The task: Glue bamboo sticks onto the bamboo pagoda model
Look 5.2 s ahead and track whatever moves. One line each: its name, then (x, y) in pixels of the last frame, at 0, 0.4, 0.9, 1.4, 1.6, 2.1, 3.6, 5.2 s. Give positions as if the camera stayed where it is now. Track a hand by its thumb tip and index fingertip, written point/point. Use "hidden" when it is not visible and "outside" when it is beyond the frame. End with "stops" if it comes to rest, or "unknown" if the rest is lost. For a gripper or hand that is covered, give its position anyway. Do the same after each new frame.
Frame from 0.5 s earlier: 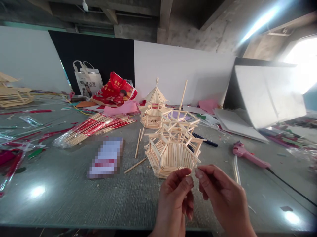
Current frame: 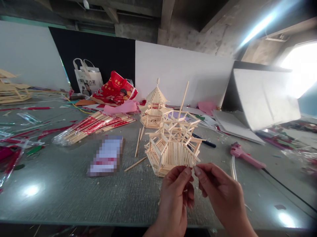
left hand: (190, 167)/(190, 173) (191, 167)/(190, 174) (191, 166)/(191, 174) (193, 167)/(191, 174) (192, 165)/(191, 173) (192, 166)/(191, 174) (192, 167)/(192, 175) (171, 191)/(171, 197)
right hand: (197, 171)/(196, 171) (197, 170)/(196, 170) (198, 171)/(197, 173) (198, 172)/(196, 170) (198, 171)/(196, 170) (199, 172)/(197, 172) (198, 170)/(196, 169) (213, 196)/(211, 194)

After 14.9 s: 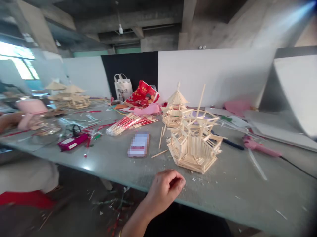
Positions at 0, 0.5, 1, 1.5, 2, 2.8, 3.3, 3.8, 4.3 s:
long bamboo stick: (159, 154) (159, 154) (161, 166) (162, 163) (170, 171) (170, 171) (170, 171) (170, 171) (172, 167)
left hand: (183, 180)/(185, 186) (161, 157)/(162, 156) (154, 173)/(155, 174) (161, 171)/(157, 175) (178, 184)/(181, 173) (205, 227)/(203, 220) (200, 225)/(198, 218) (198, 222)/(202, 210) (175, 180)/(174, 175)

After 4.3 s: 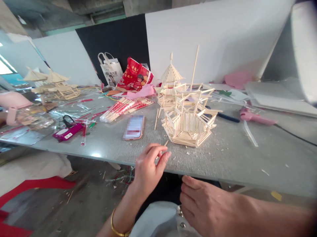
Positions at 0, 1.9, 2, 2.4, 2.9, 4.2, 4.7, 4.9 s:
long bamboo stick: (165, 145) hidden hidden (216, 144) (210, 141) (209, 143) stops
left hand: (168, 156)/(168, 152) (189, 150)/(190, 151) (190, 148)/(192, 151) (190, 150)/(190, 160) (192, 152)/(187, 164) (192, 153)/(186, 165) (195, 150)/(194, 160) (199, 143)/(203, 147)

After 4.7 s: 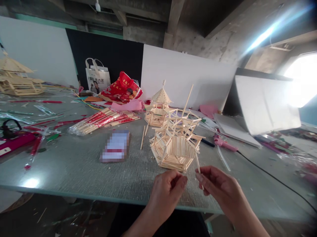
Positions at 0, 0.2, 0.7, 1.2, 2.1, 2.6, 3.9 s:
left hand: (186, 177)/(185, 189) (191, 170)/(193, 174) (201, 164)/(206, 169) (199, 161)/(202, 164) stops

